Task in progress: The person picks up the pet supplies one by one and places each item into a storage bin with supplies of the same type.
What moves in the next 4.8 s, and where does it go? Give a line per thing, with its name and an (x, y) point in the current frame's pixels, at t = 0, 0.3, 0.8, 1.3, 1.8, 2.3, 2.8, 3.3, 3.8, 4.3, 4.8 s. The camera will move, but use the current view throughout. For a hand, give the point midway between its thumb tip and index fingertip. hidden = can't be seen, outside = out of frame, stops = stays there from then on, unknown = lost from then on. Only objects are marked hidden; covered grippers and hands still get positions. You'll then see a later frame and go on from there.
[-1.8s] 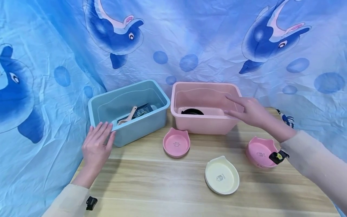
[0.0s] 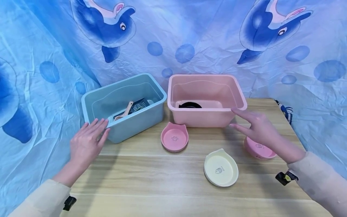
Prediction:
left hand: (105, 126) (110, 122) (129, 113) (162, 110) (180, 109) (182, 110) stops
right hand: (231, 119) (229, 122) (226, 125) (234, 126) (253, 128) (271, 128) (282, 135) (279, 141) (274, 141) stops

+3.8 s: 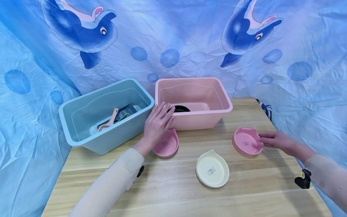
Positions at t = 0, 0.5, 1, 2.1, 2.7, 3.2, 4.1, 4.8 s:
pink cat-ear bowl with fish print: (247, 142) (248, 142) (248, 143) (246, 144) (246, 144) (246, 145) (243, 141) (246, 133)
right hand: (258, 139) (256, 140) (256, 139) (255, 139) (255, 139) (254, 138) (251, 132) (253, 122)

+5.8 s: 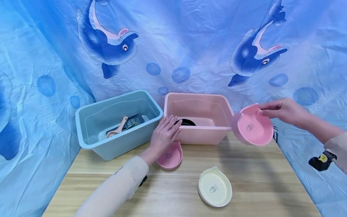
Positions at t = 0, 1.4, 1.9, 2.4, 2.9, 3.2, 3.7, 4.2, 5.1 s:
pink cat-ear bowl with fish print: (253, 127) (203, 113) (202, 120) (208, 122) stops
right hand: (257, 112) (202, 103) (201, 111) (202, 109) (205, 108) (211, 114) (220, 137) (220, 155) (212, 174)

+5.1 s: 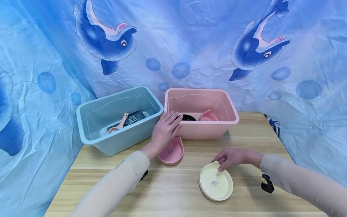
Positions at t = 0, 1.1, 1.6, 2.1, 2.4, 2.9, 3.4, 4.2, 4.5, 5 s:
cream cat-ear bowl with fish print: (216, 182) (218, 178) (227, 148) (219, 114) (209, 107) (199, 107) (192, 114) (187, 115) stops
right hand: (213, 170) (215, 163) (221, 131) (212, 99) (204, 93) (195, 96) (188, 105) (195, 104) (203, 104) (221, 110)

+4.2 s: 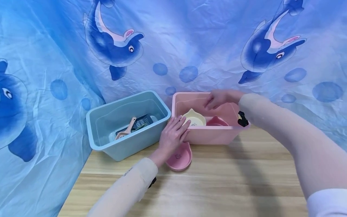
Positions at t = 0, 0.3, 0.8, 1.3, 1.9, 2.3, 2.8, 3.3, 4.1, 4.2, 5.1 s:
left hand: (187, 126) (188, 126) (188, 126) (189, 127) (186, 126) (173, 141) (169, 158) (163, 151) (160, 144) (161, 144) (166, 144)
right hand: (203, 107) (211, 108) (231, 114) (237, 124) stops

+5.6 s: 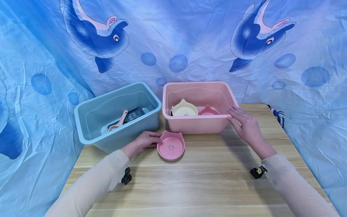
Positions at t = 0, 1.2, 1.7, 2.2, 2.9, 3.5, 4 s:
pink cat-ear bowl with paw print: (171, 146) (171, 150) (174, 137) (198, 99) (212, 103) (209, 105) (208, 110)
left hand: (159, 138) (158, 141) (161, 124) (183, 89) (200, 96) (198, 99) (194, 95)

